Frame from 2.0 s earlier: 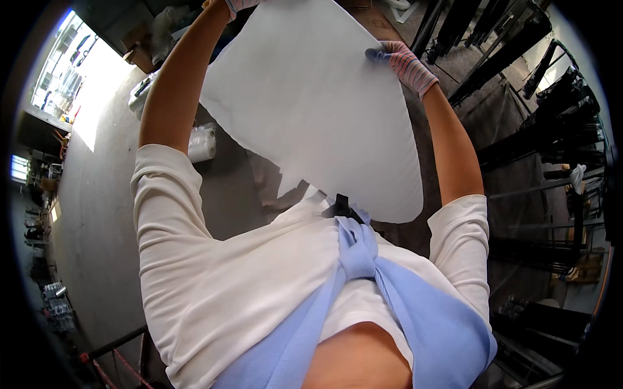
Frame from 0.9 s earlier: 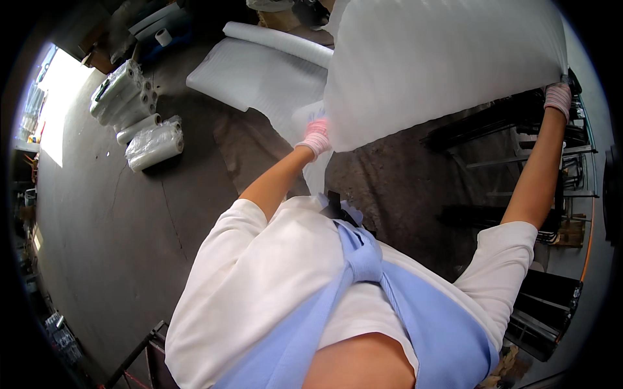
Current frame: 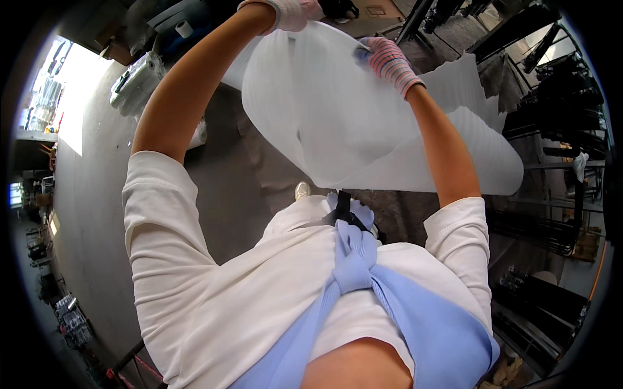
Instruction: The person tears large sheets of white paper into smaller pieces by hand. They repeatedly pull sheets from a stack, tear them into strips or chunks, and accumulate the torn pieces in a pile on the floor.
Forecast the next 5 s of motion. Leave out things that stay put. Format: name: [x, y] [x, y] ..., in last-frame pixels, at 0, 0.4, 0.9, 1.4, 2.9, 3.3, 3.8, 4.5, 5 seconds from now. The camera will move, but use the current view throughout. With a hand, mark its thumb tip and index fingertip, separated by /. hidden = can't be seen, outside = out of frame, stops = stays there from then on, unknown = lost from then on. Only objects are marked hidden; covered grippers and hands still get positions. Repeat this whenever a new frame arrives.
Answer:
large white foam wrapping sheet: [350, 122] [390, 101] [273, 91] [266, 150] [178, 104] [153, 115] [110, 132] [134, 89] [129, 100]
small white foam piece: hidden hidden hidden hidden hidden [138, 183] [98, 181] [127, 151] [150, 140]
left hand: [287, 27]/[300, 20] [216, 48]/[225, 38] [194, 46]/[210, 37] [259, 91]/[270, 90] [152, 101]/[155, 101] [119, 158]/[122, 152] [87, 174]/[85, 170] [115, 167]/[116, 168] [147, 144]/[148, 143]
right hand: [365, 55]/[363, 44] [445, 67]/[440, 55] [336, 104]/[331, 95] [288, 108]/[290, 103] [171, 85]/[174, 87] [146, 94]/[140, 98] [105, 141]/[111, 148] [121, 84]/[125, 83] [129, 80]/[133, 81]

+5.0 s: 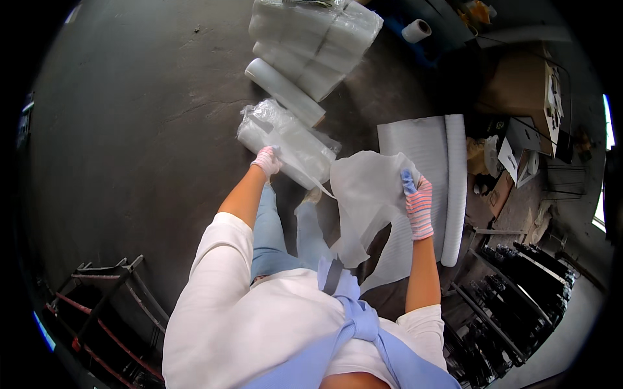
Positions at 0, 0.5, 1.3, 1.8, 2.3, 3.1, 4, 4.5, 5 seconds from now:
large white foam wrapping sheet: [368, 199] [326, 162] [293, 139] [312, 129] [277, 87] [245, 186] [249, 193] [275, 179] [291, 188]
small white foam piece: [287, 156] [303, 141] [251, 126] stops
left hand: [274, 145]/[277, 146] [276, 149]/[276, 152] [264, 92]/[276, 87] [292, 3]/[300, 2] outside [271, 129]/[276, 126] [278, 117]/[282, 112] [249, 138]/[268, 133] [250, 157]/[261, 152]
right hand: [403, 172]/[401, 176] [365, 152]/[368, 159] [326, 85]/[334, 96] [405, 64]/[403, 42] [340, 109]/[339, 102] [311, 144]/[309, 138] [303, 178]/[313, 168] [336, 182]/[334, 161] [338, 193]/[339, 174]

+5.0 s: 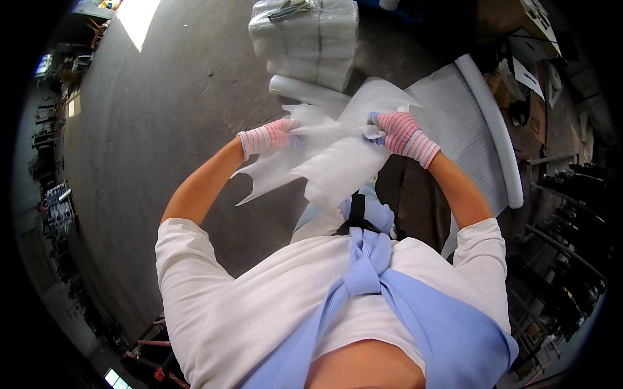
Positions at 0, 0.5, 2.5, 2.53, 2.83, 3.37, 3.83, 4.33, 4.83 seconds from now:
large white foam wrapping sheet: [341, 151] [339, 140] [365, 113] [365, 113] [366, 118] [433, 144] [454, 126] [460, 132] [505, 169]
ragged white foam piece: hidden hidden hidden hidden [285, 197] [313, 146] [329, 134] [337, 140] [337, 140]
left hand: [302, 139]/[309, 134] [270, 114]/[271, 105] [334, 151]/[336, 149] [336, 149]/[339, 148] [351, 163]/[352, 155] [282, 112]/[276, 115] [289, 127]/[292, 140] [361, 73]/[337, 46] [446, 38]/[452, 22]
right hand: [376, 139]/[372, 126] [396, 143]/[393, 139] [361, 154]/[356, 148] [362, 151]/[356, 144] [426, 132]/[426, 133] [514, 163]/[510, 164] [515, 171]/[514, 168] [522, 150]/[515, 145] [581, 206]/[589, 191]

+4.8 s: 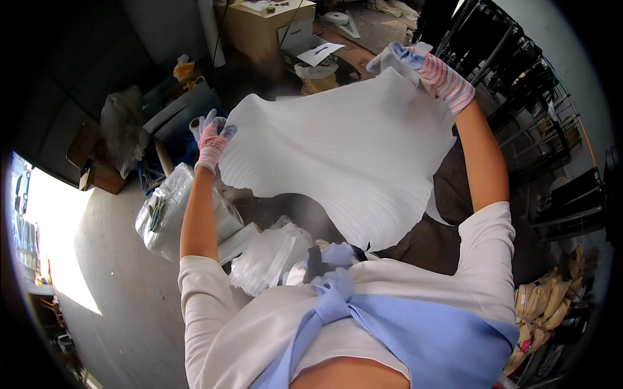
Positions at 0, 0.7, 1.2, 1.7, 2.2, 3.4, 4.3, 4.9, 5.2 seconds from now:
large white foam wrapping sheet: [341, 151] [300, 131] [255, 145] [188, 215] [239, 256] [268, 289] [247, 262] [237, 210] [236, 212]
left hand: [230, 133]/[221, 118] [187, 63]/[196, 56] [133, 87]/[133, 88] [112, 297]/[118, 300] [233, 335]/[232, 335] [233, 330]/[233, 328] [201, 253]/[192, 251] [161, 262]/[158, 259] [170, 288]/[161, 273]
right hand: [409, 66]/[397, 51] [435, 69]/[440, 71] [315, 212]/[277, 191] [310, 228]/[299, 226] [325, 268]/[323, 272] [325, 267]/[332, 270] [240, 240]/[232, 234] [251, 121]/[241, 126] [265, 97]/[252, 104]

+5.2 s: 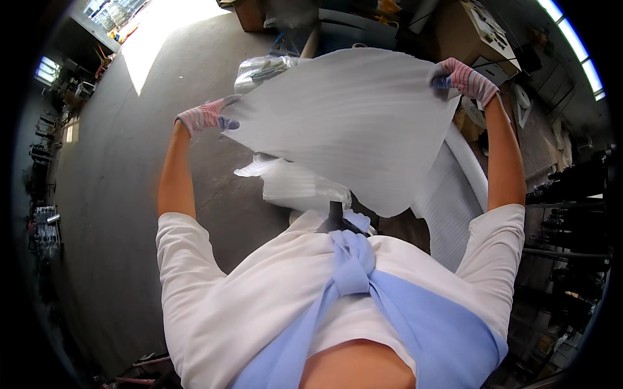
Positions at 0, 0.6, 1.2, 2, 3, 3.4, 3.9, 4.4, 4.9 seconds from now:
large white foam wrapping sheet: [350, 122] [340, 133] [366, 129] [356, 130] [279, 167] [236, 197] [234, 150] [335, 103] [382, 129]
left hand: [234, 116]/[239, 101] [308, 55]/[308, 24] [339, 74]/[331, 51] [327, 36]/[341, 32] [102, 83]/[100, 87] unknown
right hand: [450, 81]/[437, 74] [342, 80]/[338, 70] [364, 46]/[354, 20] [356, 50]/[354, 36] [499, 268]/[501, 270] [543, 281]/[542, 284] [481, 190]/[484, 187] [395, 47]/[391, 40] [402, 43]/[397, 28]

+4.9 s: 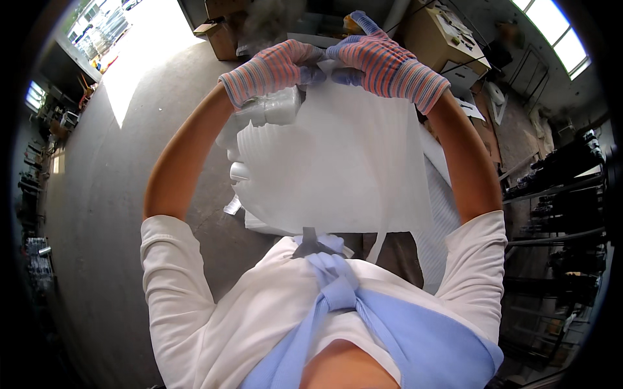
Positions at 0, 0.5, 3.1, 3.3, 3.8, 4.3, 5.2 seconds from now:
large white foam wrapping sheet: [331, 160] [325, 152] [183, 173] [234, 167] [313, 164] [326, 147] [255, 202]
left hand: [321, 74]/[324, 62] [316, 57]/[323, 47] [199, 32]/[197, 37] [284, 4]/[275, 5] [191, 125]/[192, 112] [256, 190]/[262, 177] [254, 135]/[269, 126]
right hand: [343, 71]/[336, 55] [364, 66]/[353, 60] [413, 198]/[415, 191] [327, 104]/[327, 102] [384, 100]/[396, 88] [412, 79]/[407, 70] [293, 133]/[291, 118]

